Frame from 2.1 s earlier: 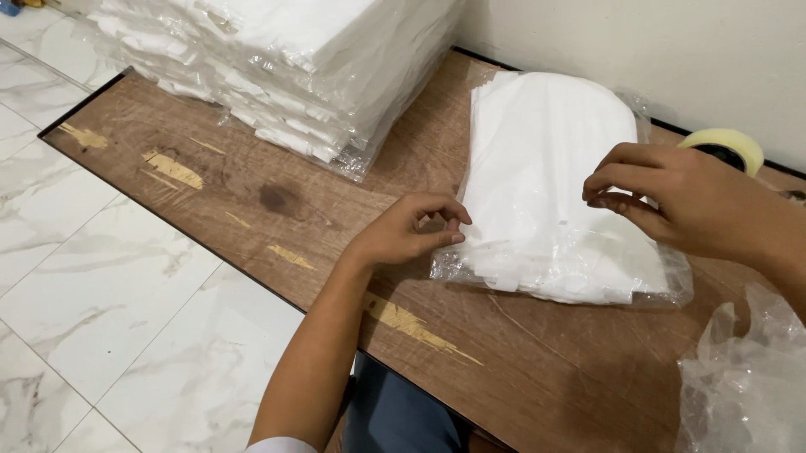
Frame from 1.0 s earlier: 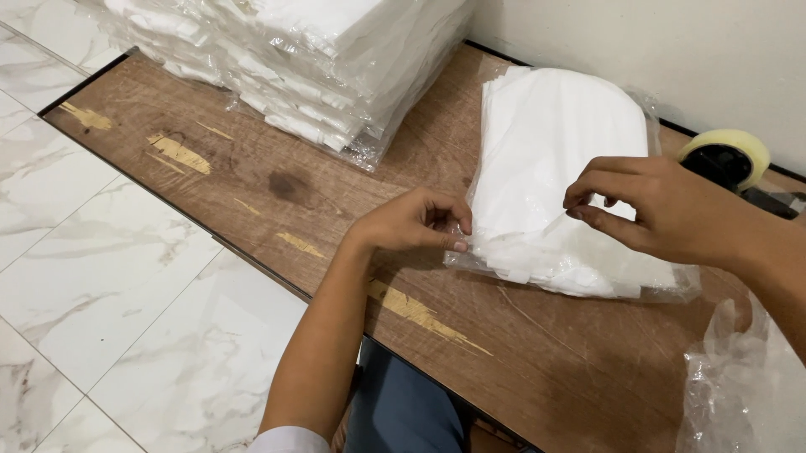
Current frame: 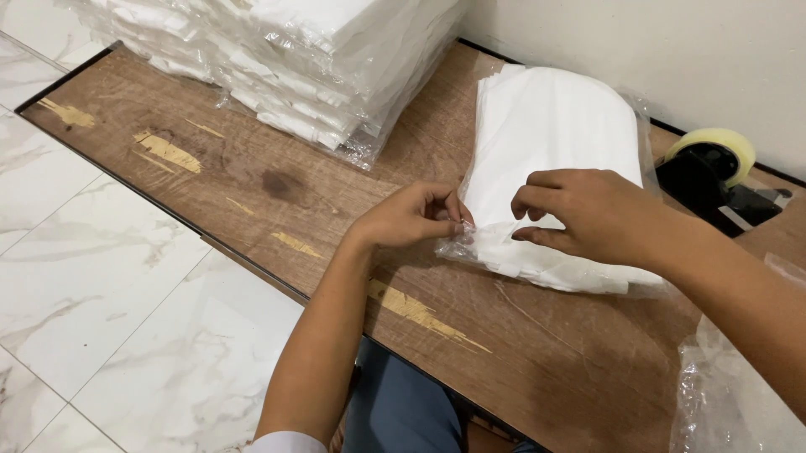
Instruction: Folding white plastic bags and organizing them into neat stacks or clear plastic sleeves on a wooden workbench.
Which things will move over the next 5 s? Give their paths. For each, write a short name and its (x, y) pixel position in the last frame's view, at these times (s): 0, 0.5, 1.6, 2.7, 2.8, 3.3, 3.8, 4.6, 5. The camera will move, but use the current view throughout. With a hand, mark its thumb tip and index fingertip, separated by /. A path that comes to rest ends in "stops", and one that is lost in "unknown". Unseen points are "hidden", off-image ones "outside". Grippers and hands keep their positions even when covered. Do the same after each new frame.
left hand: (462, 230)/(456, 228) (467, 231)/(463, 221) (464, 223)/(453, 204) (453, 216)/(439, 209) (455, 220)/(440, 212) (451, 221)/(436, 210) (450, 223)/(435, 210) (452, 225)/(437, 213) (457, 205)/(445, 203)
right hand: (520, 237)/(522, 219) (492, 233)/(497, 215) (484, 193)/(481, 167) (483, 191)/(477, 167) (480, 192)/(477, 168) (482, 191)/(485, 156) (456, 213)/(486, 150) (505, 158)/(508, 140) (631, 241)/(651, 241)

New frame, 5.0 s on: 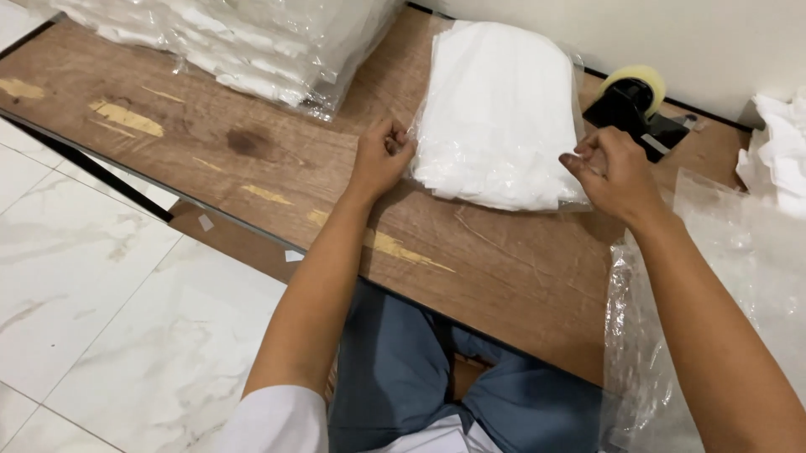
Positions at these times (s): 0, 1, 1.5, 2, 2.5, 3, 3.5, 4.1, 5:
clear sleeve packed with white bags: (499, 118) (543, 103) (548, 94) (554, 84) (546, 91) (491, 158) (486, 161) (480, 160) (488, 148)
left hand: (413, 143)/(402, 142) (446, 109)/(435, 94) unknown
right hand: (565, 156)/(581, 156) (641, 154)/(663, 129) unknown

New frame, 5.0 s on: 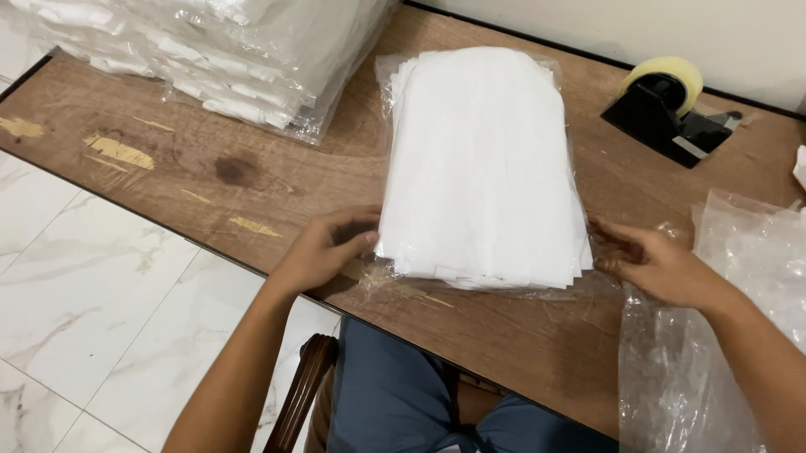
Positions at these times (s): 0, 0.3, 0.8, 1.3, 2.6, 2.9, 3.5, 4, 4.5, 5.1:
left hand: (375, 237)/(385, 214) (380, 260)/(393, 236) (401, 283)/(390, 255) (425, 284)/(395, 247) (401, 270)/(392, 245) (405, 271)/(381, 238) (392, 267)/(395, 251) (398, 268)/(396, 253) (398, 266)/(405, 263) (401, 258)/(391, 217)
right hand: (600, 263)/(590, 217) (576, 299)/(584, 226) (566, 295)/(593, 208) (569, 286)/(585, 215) (557, 288)/(574, 229) (559, 275)/(550, 243) (556, 280)/(558, 241) (551, 284)/(579, 221) (555, 289)/(580, 211) (576, 257)/(587, 214)

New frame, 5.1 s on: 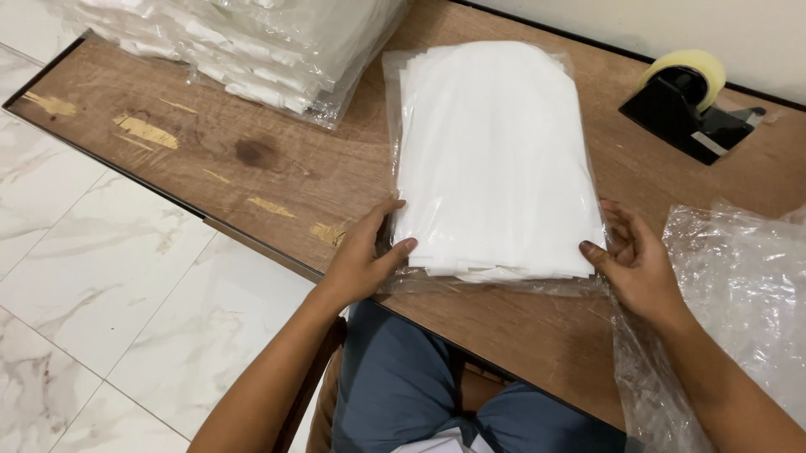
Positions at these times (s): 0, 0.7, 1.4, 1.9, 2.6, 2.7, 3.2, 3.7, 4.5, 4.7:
clear sleeve packed with white bags: (494, 164) (528, 183) (531, 186) (528, 189) (516, 191) (515, 187) (516, 187) (515, 190) (517, 185) (519, 184)
pile of empty clear plastic sleeves: (740, 315) (740, 315) (781, 356) (786, 345) (760, 297) stops
left hand: (413, 242)/(404, 202) (499, 152)/(481, 124) (558, 119)/(541, 98) (566, 119)/(542, 96) (511, 75)/(502, 59) (514, 77)/(501, 61) (521, 81)/(501, 64) stops
right hand: (586, 248)/(600, 206) (621, 260)/(613, 210) (672, 234)/(672, 240) (715, 176)/(708, 197) (526, 84)/(525, 68) (525, 85)/(524, 66) (603, 69)/(619, 61) (602, 86)/(601, 80) (608, 70)/(599, 76) (618, 61)/(607, 68)

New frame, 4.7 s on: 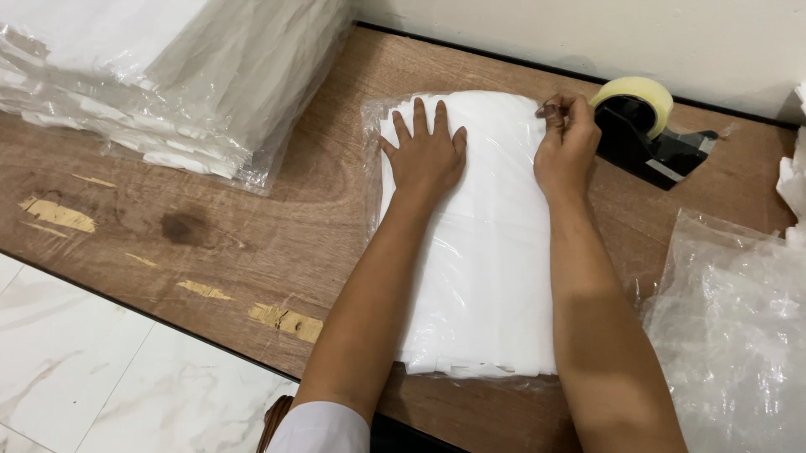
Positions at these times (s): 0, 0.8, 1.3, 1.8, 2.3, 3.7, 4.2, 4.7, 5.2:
right hand: (559, 102)/(549, 110) (587, 103)/(598, 95) (610, 99)/(628, 99) (602, 99)/(604, 96) (576, 96)/(593, 91) (564, 103)/(576, 96) (569, 113)/(575, 104) (564, 119)/(561, 109) (573, 105)/(565, 122)

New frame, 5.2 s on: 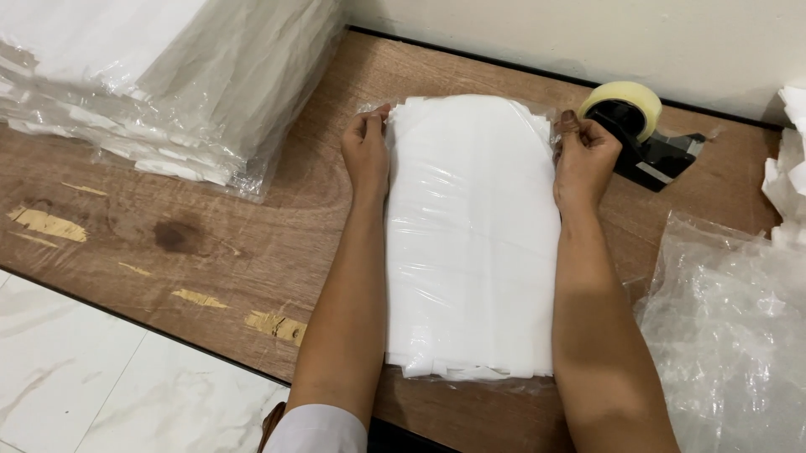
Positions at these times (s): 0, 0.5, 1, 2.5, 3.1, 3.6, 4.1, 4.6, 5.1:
clear sleeve packed with white bags: (470, 235) (473, 234) (470, 235) (466, 266) (439, 263) outside outside outside outside
left hand: (376, 115)/(391, 117) (390, 119)/(389, 117) (418, 132)/(387, 123) (385, 291)/(371, 235) (195, 308)/(250, 278) unknown
right hand: (566, 109)/(558, 127) (556, 134)/(547, 127) (553, 137)/(551, 130) (523, 269)/(549, 251) (555, 261)/(555, 234) outside outside (138, 9)/outside outside

